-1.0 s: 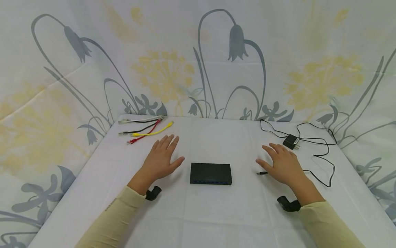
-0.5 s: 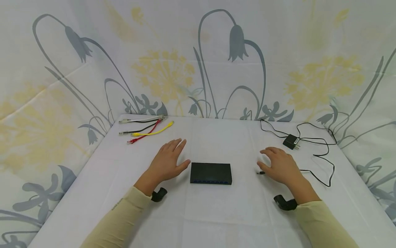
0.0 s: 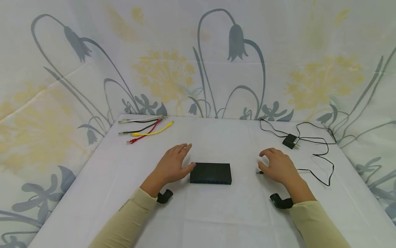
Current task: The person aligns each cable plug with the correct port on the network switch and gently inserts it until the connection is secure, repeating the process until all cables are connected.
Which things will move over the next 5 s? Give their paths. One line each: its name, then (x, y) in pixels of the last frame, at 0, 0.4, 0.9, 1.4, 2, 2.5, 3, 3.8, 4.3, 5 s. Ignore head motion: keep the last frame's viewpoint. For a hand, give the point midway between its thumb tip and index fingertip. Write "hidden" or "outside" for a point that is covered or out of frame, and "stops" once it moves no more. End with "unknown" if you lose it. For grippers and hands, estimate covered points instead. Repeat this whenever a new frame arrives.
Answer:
black power cable with barrel plug: (261, 172) (261, 172) (261, 172) (263, 172) (257, 172) (247, 171) (241, 173) (238, 173) stops
left hand: (195, 154) (200, 159) (205, 167) stops
right hand: (261, 159) (261, 160) (262, 165) (262, 172) (256, 172) (246, 173) (240, 173) (236, 173) stops

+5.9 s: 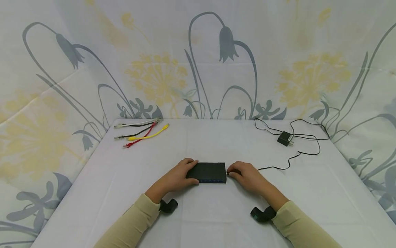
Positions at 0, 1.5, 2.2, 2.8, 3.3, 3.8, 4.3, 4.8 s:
black network switch: hidden (206, 172) (207, 172) (209, 168) (212, 165) (218, 162) (225, 159) (230, 157)
black power cable with barrel plug: (230, 172) (227, 173) (227, 173) (228, 175) (232, 177) (234, 183) (236, 189) (238, 179)

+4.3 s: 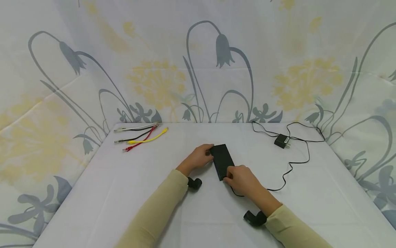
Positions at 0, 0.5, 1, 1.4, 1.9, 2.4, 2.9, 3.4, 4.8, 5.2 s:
black network switch: (223, 161) (228, 159) (230, 156) stops
black power cable with barrel plug: (232, 188) (233, 177) stops
left hand: (215, 150) (224, 147) (226, 144) unknown
right hand: (227, 180) (228, 170) (227, 162) (226, 158) stops

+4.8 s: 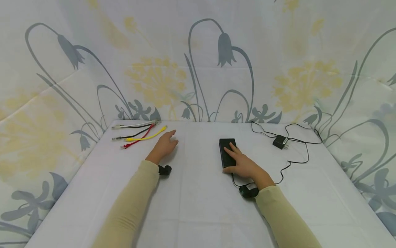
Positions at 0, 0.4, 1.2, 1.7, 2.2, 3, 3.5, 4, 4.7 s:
yellow ethernet cable: (147, 138) (147, 138) (146, 139) (144, 141) (145, 142) (145, 143) (148, 146) (156, 145) (177, 143)
left hand: (179, 135) (171, 132) (165, 133) (165, 134) (167, 137) (168, 137) (171, 135) (176, 138) (180, 143)

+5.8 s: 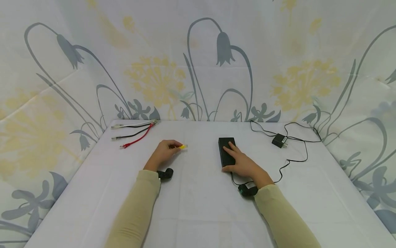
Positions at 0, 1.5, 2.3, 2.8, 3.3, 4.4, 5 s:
yellow ethernet cable: (182, 147) (195, 153) (203, 158) (206, 160) (208, 161) (214, 164) (216, 164)
left hand: (184, 147) (196, 153) (204, 158) (206, 160) (209, 161) (215, 163) (216, 163)

